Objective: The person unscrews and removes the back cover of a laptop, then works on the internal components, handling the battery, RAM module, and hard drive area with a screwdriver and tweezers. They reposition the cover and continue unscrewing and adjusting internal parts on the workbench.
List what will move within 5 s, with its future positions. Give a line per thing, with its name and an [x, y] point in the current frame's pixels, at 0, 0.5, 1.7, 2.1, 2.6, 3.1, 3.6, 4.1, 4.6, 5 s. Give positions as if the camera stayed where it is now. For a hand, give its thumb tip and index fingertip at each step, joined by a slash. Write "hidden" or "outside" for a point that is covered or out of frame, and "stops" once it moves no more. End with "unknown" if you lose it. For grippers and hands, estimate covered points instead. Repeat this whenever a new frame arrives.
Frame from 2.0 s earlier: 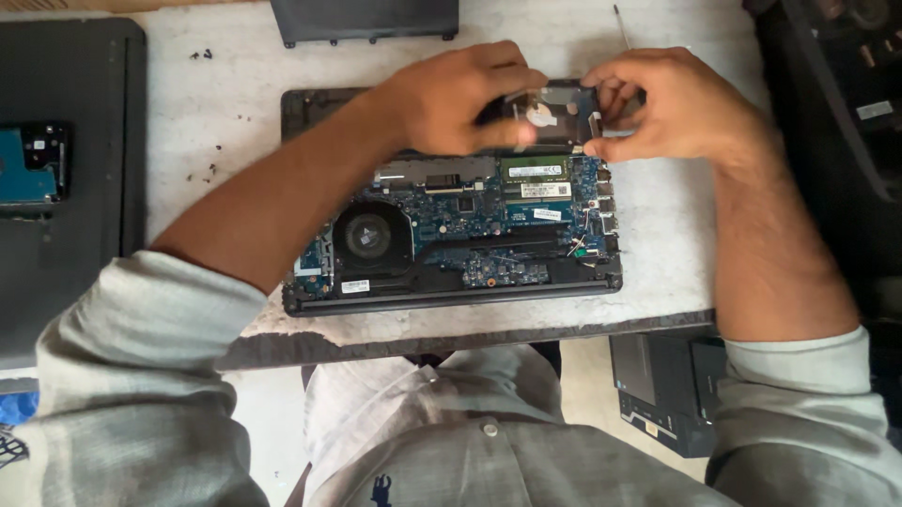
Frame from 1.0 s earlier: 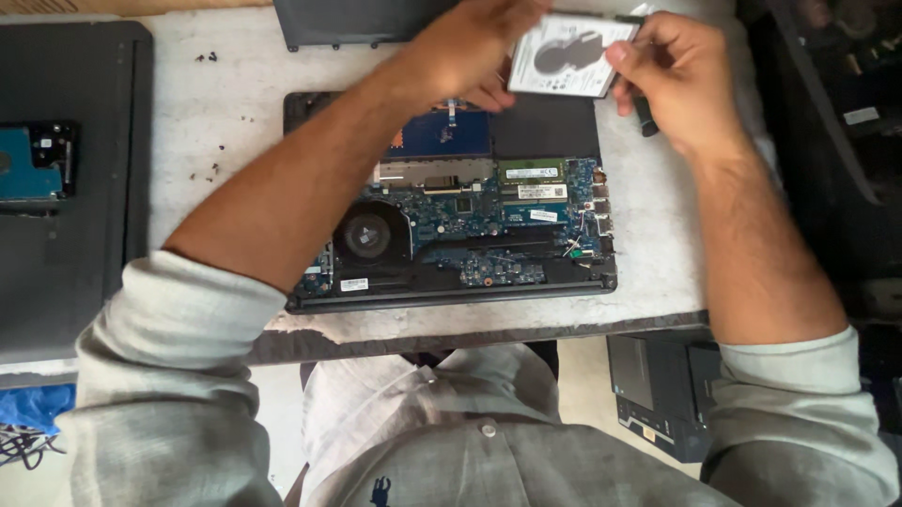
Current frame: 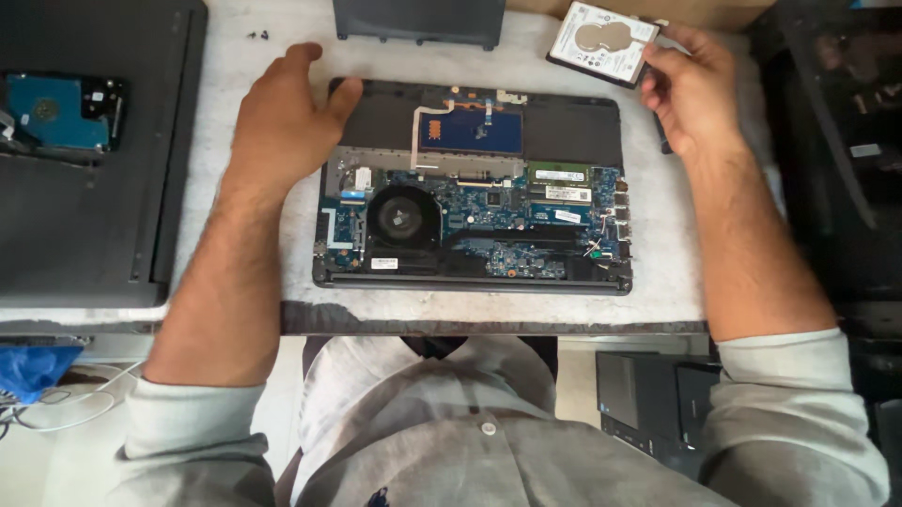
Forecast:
green RAM module: [560, 175] [560, 175] [555, 173] [555, 172] [558, 174] [558, 174] [567, 149] [574, 186] [575, 251] [569, 223]
left hand: [355, 88]/[312, 52] [361, 77]/[329, 38] [526, 171]/[523, 157] [525, 172]/[527, 160] [526, 165]/[527, 157] [528, 155]/[524, 161] [538, 130]/[539, 128] [525, 216]/[556, 192] [440, 270]/[446, 262] [328, 197]/[304, 191]
right hand: [650, 49]/[652, 31] [659, 60]/[664, 38] [583, 180]/[579, 164] [585, 179]/[583, 167] [587, 171]/[581, 159] [574, 167]/[570, 158] [580, 148]/[580, 138] [593, 199]/[602, 192] [581, 265]/[581, 269] [578, 243]/[577, 242]

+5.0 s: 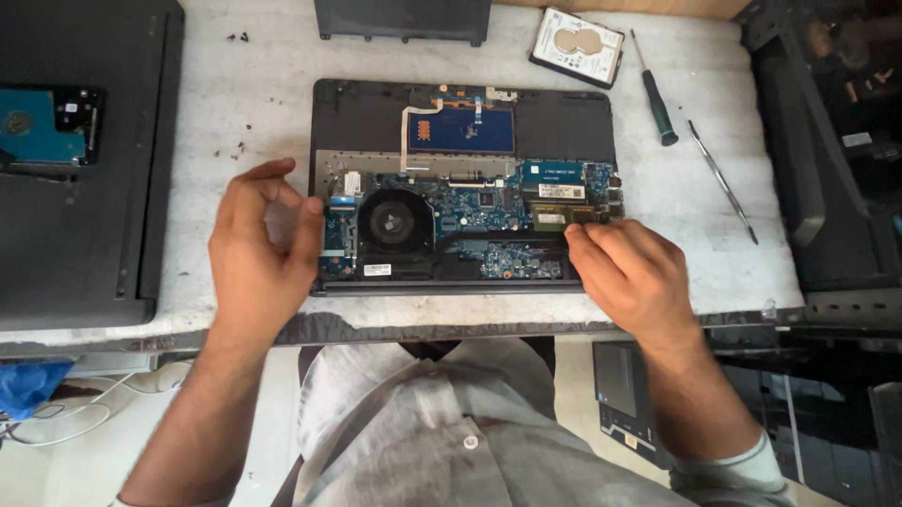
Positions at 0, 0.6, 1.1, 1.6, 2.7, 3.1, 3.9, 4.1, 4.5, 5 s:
dark grey laptop with blue motherboard: [465, 189] [465, 189] [465, 189] [465, 189] [465, 189] [465, 189] [470, 183] [469, 183] [472, 181] [480, 178]
left hand: [318, 202]/[293, 196] [324, 201]/[296, 180] [326, 199]/[299, 182] [327, 201]/[300, 181] [333, 199]/[306, 177] [334, 198]/[305, 176] [303, 189]/[293, 177] [307, 195]/[295, 180] [301, 202]/[300, 186] [323, 220]/[315, 187]
right hand: [573, 236]/[573, 236] [567, 230]/[565, 225] [567, 231]/[566, 225] [572, 229]/[564, 217] [566, 215]/[574, 204] [567, 215]/[582, 207] [594, 141]/[623, 124] [594, 143]/[623, 127] [607, 133]/[617, 140] [614, 131]/[626, 136]

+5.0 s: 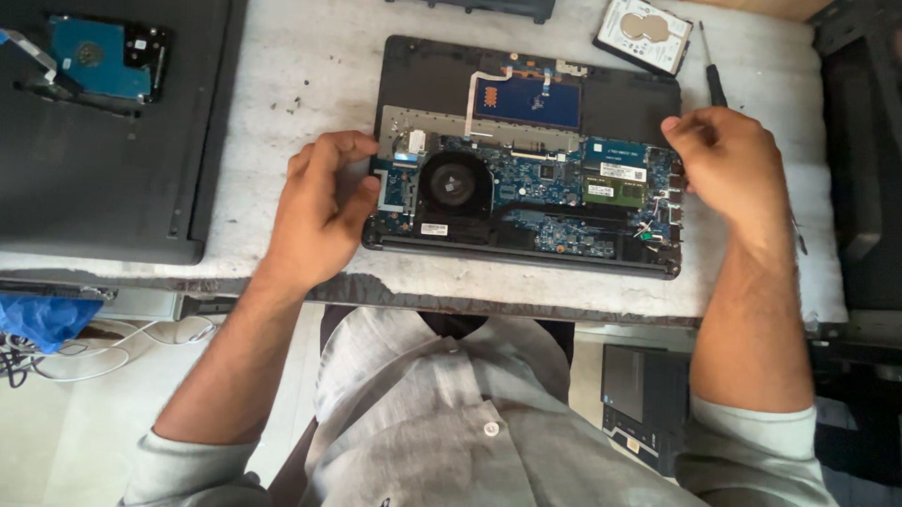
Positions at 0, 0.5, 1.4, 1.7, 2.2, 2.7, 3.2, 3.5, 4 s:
white-labelled hard drive: [644, 34] [644, 34] [684, 12] [706, 21] [746, 24] [741, 36] [733, 35] [731, 39] [750, 54]
left hand: [369, 184]/[365, 149] [374, 172]/[359, 150] [370, 170]/[356, 149] [371, 170]/[356, 148] [374, 171]/[360, 148] [377, 172]/[363, 146] [378, 168]/[363, 144] [390, 157]/[368, 132] [373, 97]/[361, 94]
right hand: [667, 124]/[677, 130] [683, 115]/[710, 91] [652, 37]/outside [677, 41]/outside [718, 39]/[752, 13] [719, 51]/[764, 25] [698, 35]/[730, 5] [700, 33]/[721, 12] [804, 44]/[849, 14]

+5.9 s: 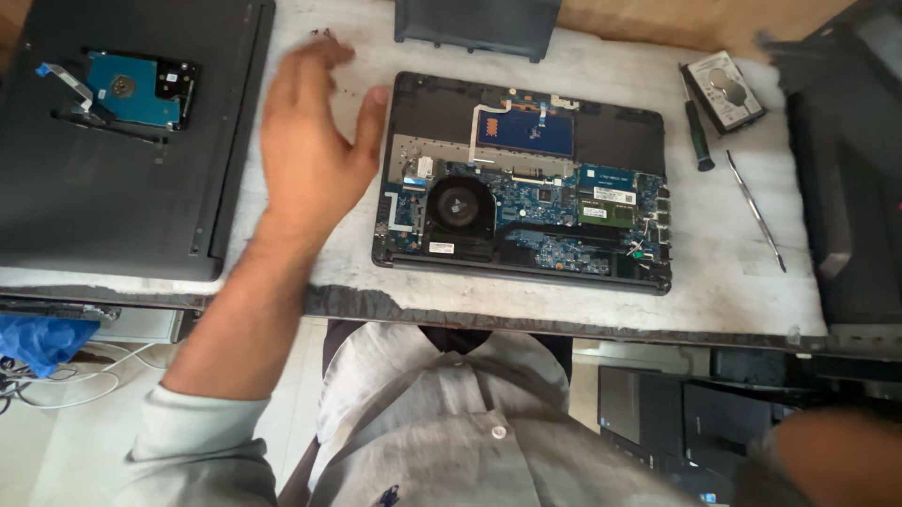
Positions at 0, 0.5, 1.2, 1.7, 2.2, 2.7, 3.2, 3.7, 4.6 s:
dark grey laptop back cover: hidden hidden [581, 126] [536, 164] [527, 171] stops
left hand: [380, 90]/[350, 52] [765, 174]/[812, 154] [415, 67]/[395, 33] [419, 138]/[403, 122] [412, 153]/[387, 136] [413, 161]/[379, 153] [407, 162]/[379, 174] [163, 134]/[115, 53] [143, 138]/[111, 11]

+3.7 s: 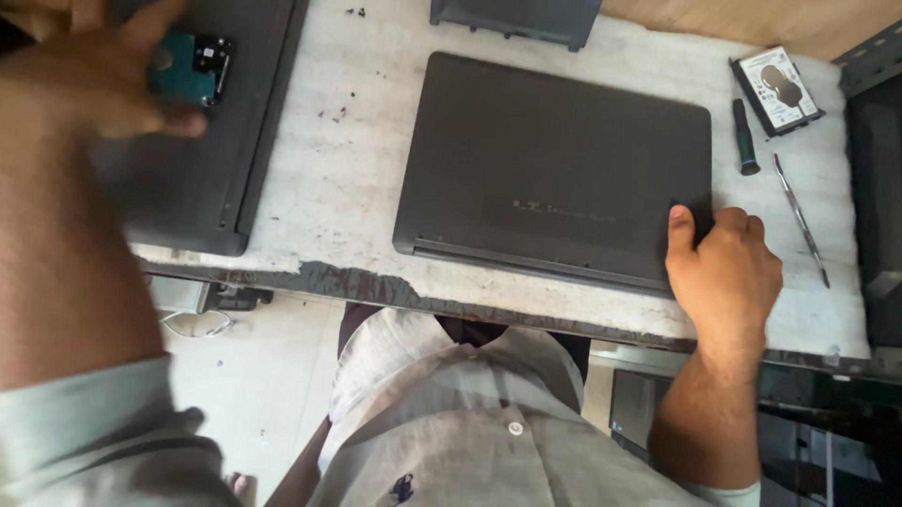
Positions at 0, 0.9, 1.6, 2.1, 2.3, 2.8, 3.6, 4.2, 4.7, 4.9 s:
dark grey laptop with blue motherboard: [557, 172] [556, 177] [570, 178] [575, 178] [579, 177] [577, 177] [569, 199] [775, 135] [754, 125] [746, 126]
dark grey laptop back cover: [557, 165] [555, 171] [570, 169] [576, 169] [579, 168] [578, 168] [570, 191] [790, 114] [769, 108] [761, 109]
dark grey laptop with yellow sticker: [190, 155] [190, 155] [190, 155] [127, 122] [123, 125] [128, 96] [125, 81] [344, 163] [548, 201] [553, 185]
blue hard drive with ribbon cable and bracket: [190, 68] [175, 66] [161, 50] stops
left hand: [199, 109]/[157, 27] [180, 112]/outside [46, 236]/[31, 227] [82, 245]/[107, 228] [52, 226]/[95, 201] [69, 187]/[127, 175] [108, 151]/[116, 118] [214, 231]/[222, 206] [428, 203]/[449, 174] [449, 177]/[458, 151]
right hand: [680, 212]/[715, 228] [677, 206]/[713, 228] [710, 201]/[698, 195] [723, 208]/[711, 189] [729, 209]/[720, 196] [723, 209]/[716, 191] [722, 253]/[702, 232] [838, 326]/[809, 275] [838, 349]/[797, 297] [837, 349]/[791, 295]

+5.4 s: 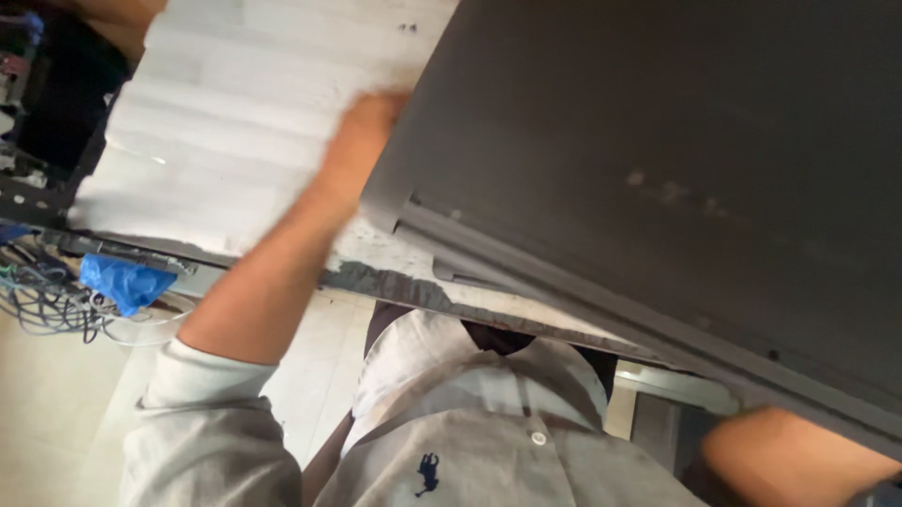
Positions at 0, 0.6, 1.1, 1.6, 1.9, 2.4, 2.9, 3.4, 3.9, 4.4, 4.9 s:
dark grey laptop with blue motherboard: [676, 162] [458, 200] [164, 160] [176, 108] [211, 112] [228, 129] stops
dark grey laptop back cover: [676, 148] [457, 189] [157, 153] [169, 108] [205, 111] [222, 129] stops
blue hard drive with ribbon cable and bracket: [254, 67] [254, 67] [254, 67] [254, 67] [254, 67] [631, 213] [636, 208] [609, 170] [463, 109] [186, 67] [188, 89]
left hand: [443, 116]/[444, 99] [210, 305]/[263, 225] [133, 265]/[132, 216] [165, 183]/[166, 146] [177, 206]/[198, 212] [221, 233]/[205, 267] [571, 187]/[530, 191] [598, 146]/[579, 147] [430, 95]/[430, 92] [148, 45]/[145, 45] [169, 76]/[153, 77]
right hand: [851, 353]/[789, 295] [796, 166]/[684, 133] [874, 244]/[823, 189] [868, 242]/[846, 215] [677, 259]/[730, 167] [594, 229]/[671, 134] [610, 194]/[634, 161] [612, 133]/[627, 101] [635, 134]/[636, 94] [716, 219]/[741, 175] [656, 320]/[669, 276]

